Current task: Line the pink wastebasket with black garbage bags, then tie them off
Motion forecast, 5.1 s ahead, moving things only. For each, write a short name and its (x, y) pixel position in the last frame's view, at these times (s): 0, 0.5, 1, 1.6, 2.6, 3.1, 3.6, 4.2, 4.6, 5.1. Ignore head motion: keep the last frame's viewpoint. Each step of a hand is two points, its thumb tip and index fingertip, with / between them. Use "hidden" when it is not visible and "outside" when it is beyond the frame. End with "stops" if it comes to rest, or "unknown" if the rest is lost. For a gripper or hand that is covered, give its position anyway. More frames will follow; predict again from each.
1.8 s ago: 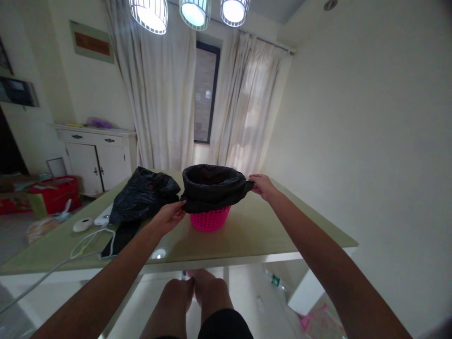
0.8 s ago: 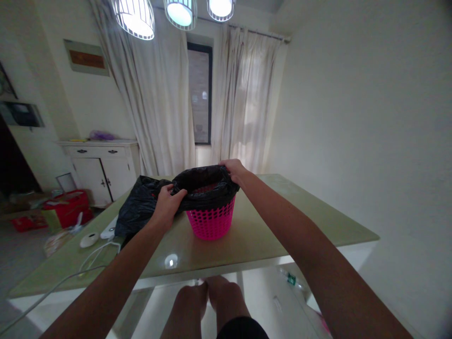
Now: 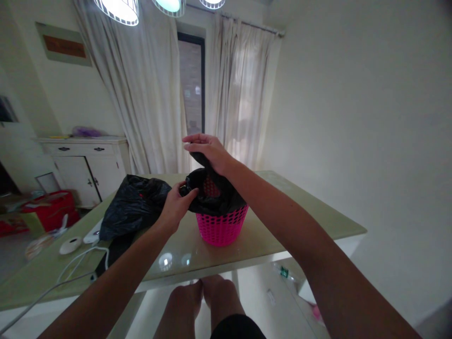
black garbage bag: (215, 192) (218, 174) (224, 181) (226, 178) (220, 180) (208, 180) (208, 178) (206, 181) (209, 184) (211, 184)
left hand: (201, 187)/(192, 180) (171, 155)/(158, 147) (191, 178)/(174, 143) (197, 156)/(198, 168) (198, 159)/(202, 158) (165, 148)/(196, 147) (182, 150)/(196, 157) (199, 158)/(200, 162) (202, 172)/(208, 149) (203, 164)/(209, 160)
right hand: (181, 146)/(183, 141) (263, 141)/(263, 137) (192, 176)/(200, 179) (255, 147)/(250, 139) (246, 175)/(244, 162) (204, 157)/(204, 156) (210, 151)/(213, 157) (191, 161)/(195, 160) (194, 159)/(201, 159) (212, 176)/(211, 174)

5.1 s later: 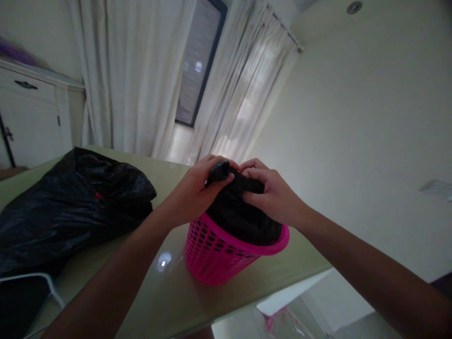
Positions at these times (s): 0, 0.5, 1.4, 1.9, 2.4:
black garbage bag: (239, 209) (241, 207) (251, 219) (279, 226) (294, 229)
black garbage bag: (78, 204) (78, 204) (78, 204) (78, 204) (64, 210)
pink perforated wastebasket: (226, 247) (226, 247) (230, 241) (229, 228) (228, 223)
left hand: (234, 175)/(240, 170) (237, 175)/(240, 180) (247, 260)/(246, 254) (244, 211)/(236, 218) (123, 159)/(90, 143)
right hand: (239, 195)/(238, 192) (245, 162)/(251, 188) (238, 206)/(227, 200) unknown

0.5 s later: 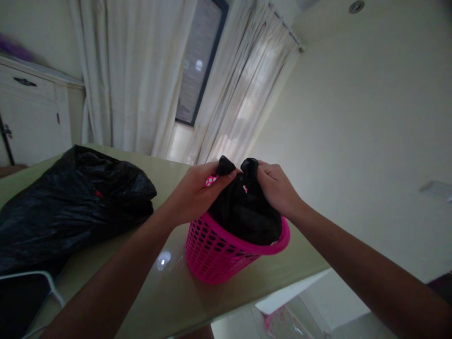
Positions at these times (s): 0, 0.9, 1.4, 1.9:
black garbage bag: (242, 207) (251, 219) (279, 226) (294, 229)
black garbage bag: (78, 202) (78, 202) (78, 202) (65, 208)
pink perforated wastebasket: (226, 246) (230, 241) (229, 227) (228, 223)
left hand: (238, 175)/(241, 180) (248, 260)/(247, 254) (245, 211)/(237, 218) (124, 158)/(90, 141)
right hand: (247, 162)/(252, 188) (239, 206)/(228, 200) unknown

